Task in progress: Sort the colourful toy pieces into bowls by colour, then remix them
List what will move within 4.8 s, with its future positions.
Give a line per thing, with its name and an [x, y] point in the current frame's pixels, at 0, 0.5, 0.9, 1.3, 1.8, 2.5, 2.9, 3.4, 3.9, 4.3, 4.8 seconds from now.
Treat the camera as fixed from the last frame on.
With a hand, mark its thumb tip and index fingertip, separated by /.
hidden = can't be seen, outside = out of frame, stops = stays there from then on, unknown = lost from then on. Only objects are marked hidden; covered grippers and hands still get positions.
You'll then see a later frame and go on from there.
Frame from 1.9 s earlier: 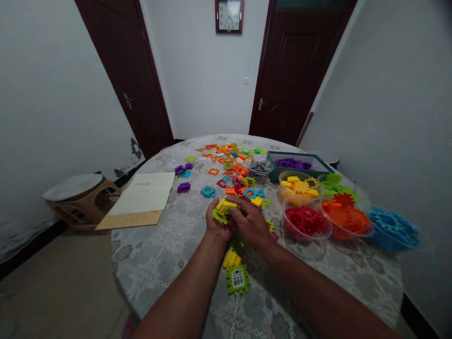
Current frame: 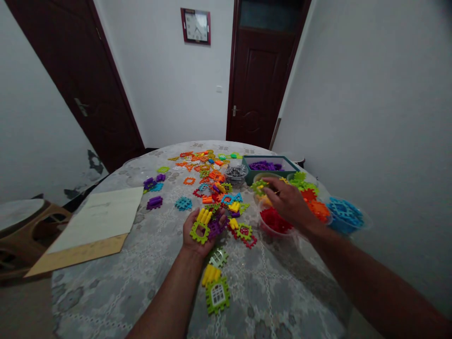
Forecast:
lime green toothed square frame: [200, 233] [200, 234] [201, 234] [202, 235] [205, 234] [217, 213] [218, 213] [256, 191] hidden hidden hidden
purple gear piece: [215, 228] [216, 228] [216, 231] [216, 233] [217, 230] [213, 232] [212, 234] [207, 233] [207, 232] [206, 234] [209, 236]
left hand: [202, 211]/[213, 206] [203, 210]/[215, 205] [203, 210]/[217, 208] [204, 210]/[220, 208] [202, 211]/[216, 210] [208, 209]/[217, 208] [214, 208]/[221, 209] [210, 211]/[214, 207] stops
right hand: [265, 189]/[261, 181] [304, 170]/[299, 165] [243, 222]/[233, 213] [229, 233]/[222, 225] [216, 244]/[214, 224] [224, 208]/[225, 214] [223, 210]/[220, 205] [264, 189]/[260, 186] [312, 176]/[309, 174] [317, 173]/[309, 170] [233, 232]/[225, 222]

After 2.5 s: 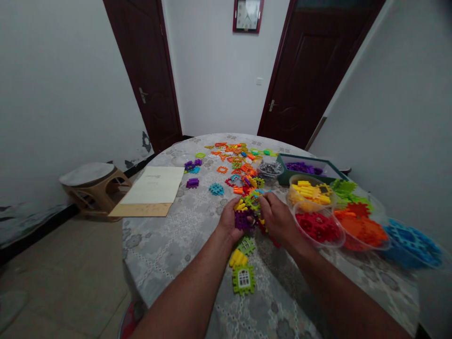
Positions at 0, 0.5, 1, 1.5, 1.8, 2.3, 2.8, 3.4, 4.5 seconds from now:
lime green toothed square frame: [251, 202] [252, 202] [296, 189] hidden hidden hidden hidden hidden hidden
purple gear piece: [244, 219] [243, 221] [238, 219] [239, 218] [238, 219] [242, 221] [256, 226] [264, 220] [256, 205]
yellow ridged block: [242, 206] [242, 208] [240, 205] [240, 203] [240, 205] [244, 206] [245, 214] [249, 215] [240, 206]
left hand: [241, 197]/[250, 198] [248, 198]/[254, 200] [243, 199]/[247, 196] [243, 199]/[246, 194] [244, 199]/[247, 195] [243, 198]/[250, 197] [246, 200]/[253, 202] [267, 221]/[260, 213] [255, 206]/[249, 201]
right hand: [260, 199]/[259, 206] [257, 201]/[255, 196] [307, 189]/[302, 185] [368, 187]/[362, 184] [379, 184]/[366, 179] [266, 224]/[259, 212] [265, 221]/[264, 216] [269, 220]/[268, 214] [285, 227]/[278, 228]

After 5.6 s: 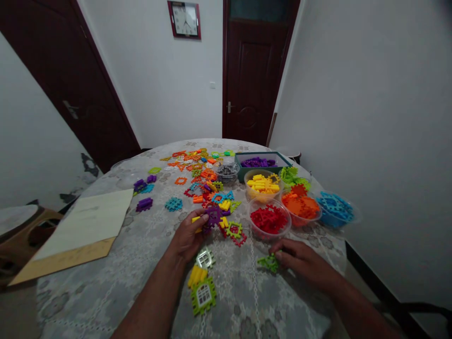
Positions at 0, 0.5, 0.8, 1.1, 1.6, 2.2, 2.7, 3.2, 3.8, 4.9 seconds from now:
lime green toothed piece: [268, 263] [270, 246] [309, 172] hidden hidden hidden hidden hidden hidden hidden
purple gear piece: [213, 216] [212, 215] [214, 216] [215, 216] [218, 221] [245, 167] hidden hidden hidden hidden
purple toothed square frame: hidden hidden hidden hidden [209, 217] [210, 217] [215, 217] [238, 191] hidden hidden
yellow ridged block: [197, 219] [196, 222] [197, 222] [198, 222] [200, 222] [198, 223] [201, 222] [199, 224] [217, 222] hidden
left hand: [210, 218]/[207, 213] [210, 217]/[206, 212] [212, 218]/[207, 212] [212, 218]/[208, 212] [215, 221]/[211, 216] [208, 218]/[206, 213] [215, 221]/[212, 215] [197, 218]/[205, 210] [215, 217]/[217, 210] [205, 287]/[195, 241]
right hand: [276, 254]/[273, 259] [281, 239]/[278, 243] [319, 173]/[316, 174] [310, 173]/[309, 172] [254, 215]/[248, 205] [251, 171]/[248, 170] [227, 207]/[224, 205] [241, 189]/[235, 187] [218, 228]/[205, 217] [244, 210]/[234, 207]

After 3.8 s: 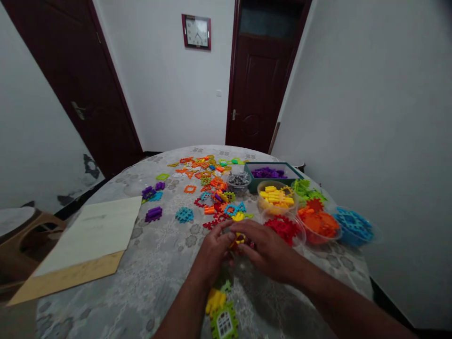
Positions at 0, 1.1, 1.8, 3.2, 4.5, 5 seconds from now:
yellow ridged block: [239, 237] [239, 237] [239, 237] [227, 244] hidden hidden
green tile with white window: [224, 287] [224, 287] [245, 268] hidden hidden hidden
purple ridged block: [243, 230] [243, 230] [243, 230] [243, 230] [236, 234] [237, 238]
left hand: [237, 233]/[234, 223] [226, 313]/[213, 257] [251, 273]/[241, 238] [240, 260]/[226, 232] [235, 248]/[228, 231] [232, 245]/[230, 237]
right hand: [242, 246]/[228, 233] [272, 228]/[261, 224] outside outside outside [240, 332]/[228, 331]

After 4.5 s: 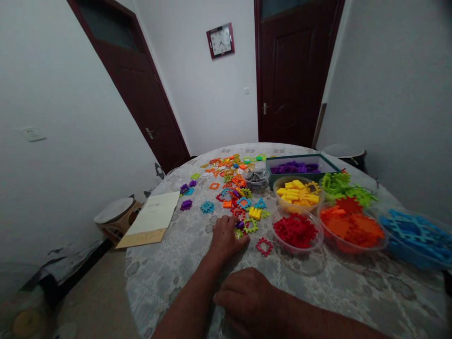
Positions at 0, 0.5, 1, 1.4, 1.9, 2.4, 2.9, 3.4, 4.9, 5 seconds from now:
yellow ridged block: hidden hidden hidden hidden hidden [208, 239] [222, 245] [247, 315] stops
yellow ridged block: hidden hidden hidden hidden hidden [208, 222] [221, 227] [233, 224] stops
grey square tile: hidden hidden hidden hidden hidden hidden [228, 234] [232, 238] [251, 174] [251, 171]
purple ridged block: [240, 225] [239, 229] [232, 226] hidden hidden hidden [192, 234] [201, 232] hidden hidden
left hand: [245, 239]/[240, 223] [242, 236]/[241, 229] [243, 236]/[240, 228] [242, 235]/[238, 227] [238, 231]/[233, 224] [201, 209]/[212, 218] [218, 213]/[225, 222] [220, 211]/[223, 219] [228, 215]/[229, 213] [228, 215]/[229, 212]
right hand: [230, 313]/[220, 308] [232, 305]/[220, 299] [233, 298]/[222, 291] [236, 290]/[224, 285] [240, 279]/[227, 278] [237, 259]/[230, 246] [236, 254]/[232, 243] unknown

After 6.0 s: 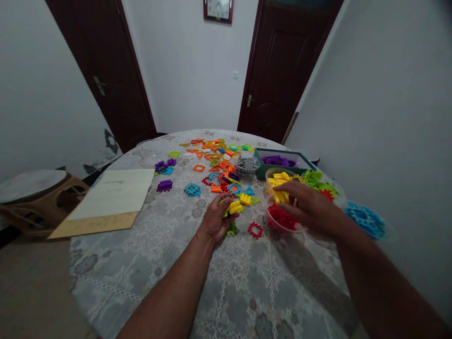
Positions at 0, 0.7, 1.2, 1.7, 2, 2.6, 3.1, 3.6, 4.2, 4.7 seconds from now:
yellow ridged block: [235, 207] [238, 213] [278, 175] hidden hidden hidden hidden hidden hidden hidden
green tile with white window: [229, 213] [231, 212] [233, 211] [239, 212] [240, 214] [299, 177] hidden hidden hidden hidden
purple ridged block: hidden hidden hidden hidden hidden [243, 207] [245, 208] [246, 209] [263, 195] hidden
left hand: [232, 197]/[230, 196] [237, 202]/[236, 200] [235, 201]/[236, 200] [241, 210]/[238, 199] [245, 212]/[242, 204] [244, 214]/[242, 200] [247, 212]/[244, 200] [250, 217]/[245, 206] [245, 211]/[241, 207] [240, 211]/[237, 208]
right hand: [281, 205]/[272, 192] [238, 221]/[228, 211] [278, 179]/[272, 173] [252, 207]/[246, 199] [246, 216]/[239, 209] [306, 178]/[303, 173] [337, 174]/[329, 170] [258, 216]/[250, 208] [268, 194]/[260, 190] [256, 189]/[250, 177]

